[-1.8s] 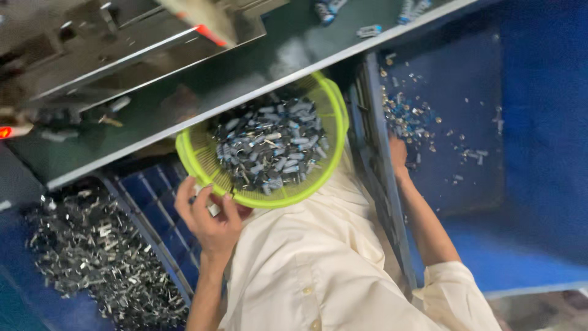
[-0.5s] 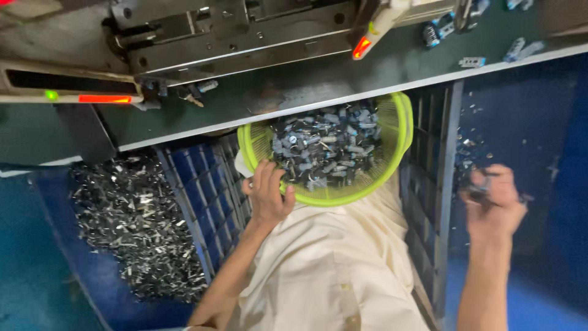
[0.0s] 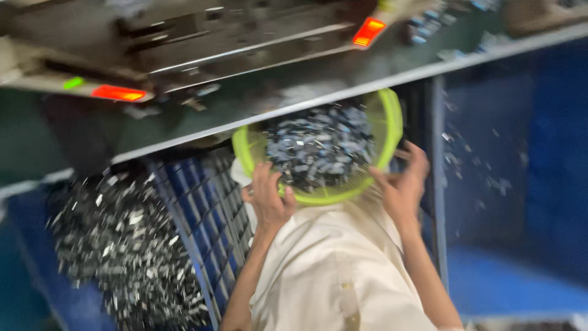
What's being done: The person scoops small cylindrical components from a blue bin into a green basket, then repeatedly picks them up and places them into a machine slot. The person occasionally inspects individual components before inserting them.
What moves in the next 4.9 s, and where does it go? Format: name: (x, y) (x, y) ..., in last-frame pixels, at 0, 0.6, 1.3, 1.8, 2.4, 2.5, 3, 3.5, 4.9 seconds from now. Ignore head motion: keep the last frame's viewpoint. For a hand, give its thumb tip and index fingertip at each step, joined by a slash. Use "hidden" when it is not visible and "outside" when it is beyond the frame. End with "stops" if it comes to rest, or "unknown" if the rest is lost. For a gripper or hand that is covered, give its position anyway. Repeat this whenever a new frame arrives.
green plastic basket: (318, 143) (299, 139) (305, 138) (296, 141) (297, 141) (297, 141) (299, 140) (301, 142) (309, 136)
handful of grey and blue cylinders: hidden hidden hidden (503, 183) (473, 183) (467, 183) (416, 147) (410, 149) (447, 166)
left hand: (289, 186)/(277, 173) (270, 179)/(262, 172) (315, 167)/(313, 157) (308, 169)/(304, 161) (309, 168)/(305, 160) (310, 168)/(305, 160) (310, 168)/(307, 159) (312, 167)/(308, 160) (323, 167)/(322, 157)
right hand: (373, 166)/(404, 142) (332, 154)/(355, 131) (497, 185)/(499, 193) (501, 171)/(514, 169) (462, 174)/(484, 173) (464, 173)/(475, 171) (408, 150)/(412, 140) (403, 154)/(405, 144) (453, 167)/(447, 158)

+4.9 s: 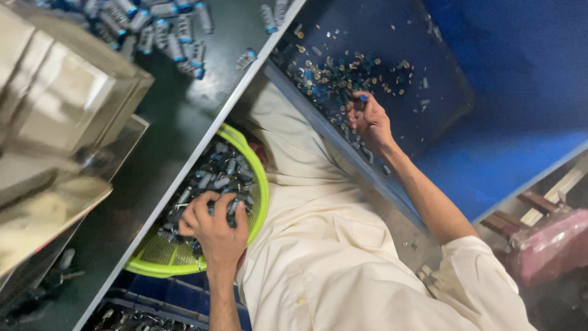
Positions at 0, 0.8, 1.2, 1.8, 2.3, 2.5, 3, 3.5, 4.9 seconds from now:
grey lock cylinder with blue cap: hidden hidden hidden (221, 200) (220, 174) (195, 185) (9, 174) hidden (16, 155)
black-headed key: hidden hidden hidden (192, 239) (173, 277) (130, 263) hidden hidden hidden
left hand: (242, 205)/(234, 198) (250, 198)/(239, 189) (223, 220)/(213, 218) (198, 232)/(194, 226) (171, 270)/(166, 267) (136, 271)/(127, 268) (140, 290)/(163, 268) (174, 257)/(155, 257) (214, 221)/(197, 216)
right hand: (365, 98)/(354, 94) (355, 101)/(372, 76) (244, 175)/(238, 163) (223, 199)/(216, 187) (211, 197)/(212, 173) (173, 206)/(169, 176) outside (201, 219)/(185, 227) (195, 216)/(185, 225)

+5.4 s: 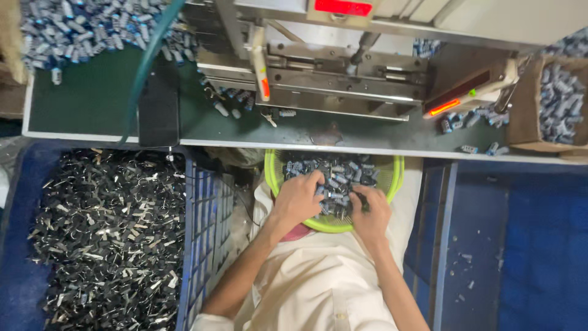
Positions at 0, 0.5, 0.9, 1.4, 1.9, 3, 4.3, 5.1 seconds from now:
left hand: (321, 198)/(320, 183) (324, 187)/(318, 177) (200, 27)/outside (216, 11)/outside (213, 15)/outside (217, 17)/outside (301, 157)/(298, 157) (398, 223)/(399, 210)
right hand: (354, 194)/(357, 189) (352, 194)/(355, 188) (351, 194)/(354, 189) (393, 207)/(397, 204) (405, 190)/(401, 186) (537, 97)/(554, 93) (568, 38)/(566, 19) (401, 223)/(386, 216)

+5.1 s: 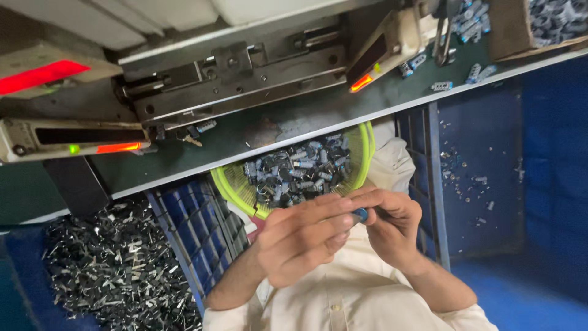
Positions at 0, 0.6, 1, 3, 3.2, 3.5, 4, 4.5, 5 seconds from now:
grey lock cylinder with blue cap: hidden hidden hidden hidden hidden hidden (334, 178) (335, 168) (247, 50)
black-headed key: hidden hidden hidden hidden hidden hidden (293, 194) (288, 232) hidden
left hand: (345, 237)/(338, 227) (348, 235)/(338, 226) (337, 231)/(328, 232) (1, 132)/outside unknown
right hand: (365, 214)/(350, 206) (354, 211)/(343, 206) (348, 212)/(339, 209) (340, 163)/(341, 159) (328, 169)/(328, 164) (311, 165)/(305, 153) (339, 176)/(349, 171) (330, 168)/(335, 164) (263, 54)/(249, 51)

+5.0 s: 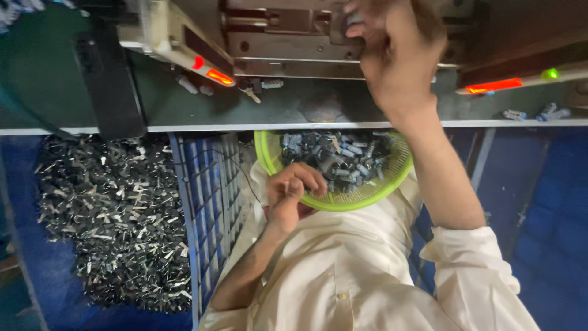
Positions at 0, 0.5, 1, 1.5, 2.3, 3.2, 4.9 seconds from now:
grey lock cylinder with blue cap: hidden (336, 164) (341, 169) (364, 150) hidden hidden hidden
left hand: (297, 182)/(315, 185) (308, 177)/(310, 173) (321, 188)/(326, 175) (277, 202)/(278, 191) (346, 195)/(351, 183) (324, 178)/(318, 168) (304, 194)/(305, 186)
right hand: (379, 28)/(375, 20) (330, 161)/(331, 149) (342, 181)/(358, 165) (362, 156)/(376, 141) (357, 195)/(366, 187) (529, 151)/(550, 153) (384, 119)/(397, 105)

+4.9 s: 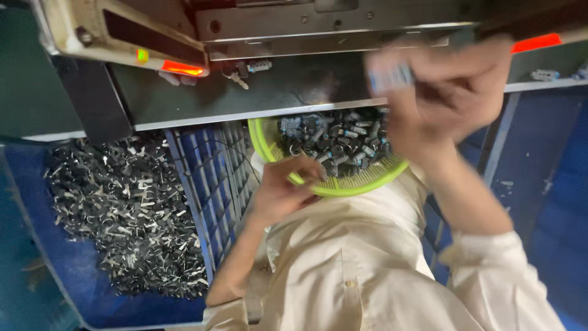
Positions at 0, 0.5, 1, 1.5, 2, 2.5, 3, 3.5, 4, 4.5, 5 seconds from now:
grey lock cylinder with blue cap: (390, 78) (362, 37) outside hidden hidden hidden hidden hidden hidden hidden hidden
grey lock cylinder with blue cap: hidden hidden (330, 163) (347, 148) outside outside hidden hidden hidden hidden hidden
grey lock cylinder with blue cap: hidden hidden hidden hidden hidden hidden (352, 157) (324, 167) (344, 165) (366, 150) (356, 152)
black-headed key: hidden hidden hidden hidden hidden hidden (331, 166) (306, 171) (317, 167) hidden hidden
left hand: (308, 181)/(308, 172) (334, 159)/(333, 153) (329, 164)/(319, 154) (316, 194)/(319, 186) (323, 151)/(326, 143) (328, 145)/(332, 139) (335, 166)/(345, 161) (319, 193)/(312, 179) (327, 173)/(323, 164) (264, 258)/(251, 237) (325, 184)/(314, 178)

